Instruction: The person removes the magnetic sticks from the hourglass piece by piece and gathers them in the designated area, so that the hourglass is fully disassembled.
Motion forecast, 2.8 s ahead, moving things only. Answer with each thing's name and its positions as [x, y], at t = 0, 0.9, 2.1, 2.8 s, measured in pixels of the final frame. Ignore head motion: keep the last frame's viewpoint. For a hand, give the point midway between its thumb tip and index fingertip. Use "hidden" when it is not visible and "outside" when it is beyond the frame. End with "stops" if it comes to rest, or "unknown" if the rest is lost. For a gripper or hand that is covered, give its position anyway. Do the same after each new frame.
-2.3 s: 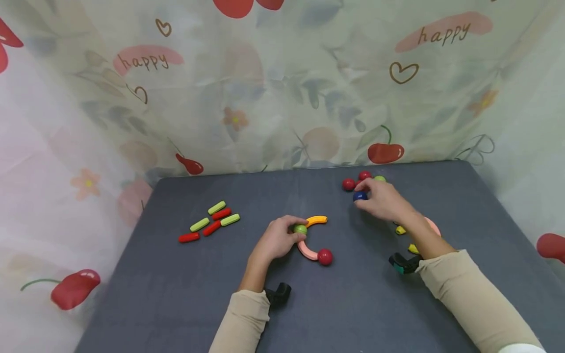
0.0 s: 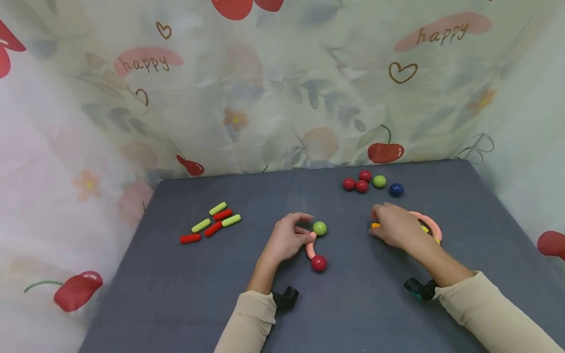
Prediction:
green magnetic ball: [320, 228] [336, 228] [330, 183] [330, 183]
pink curved magnetic stick: [310, 246] [319, 227] [319, 232] [368, 218]
red magnetic ball: [319, 263] [302, 234] [299, 234] [311, 210]
left hand: [313, 226] [308, 231] [303, 231] [314, 208]
right hand: [363, 226] [329, 229] [314, 220] [357, 216]

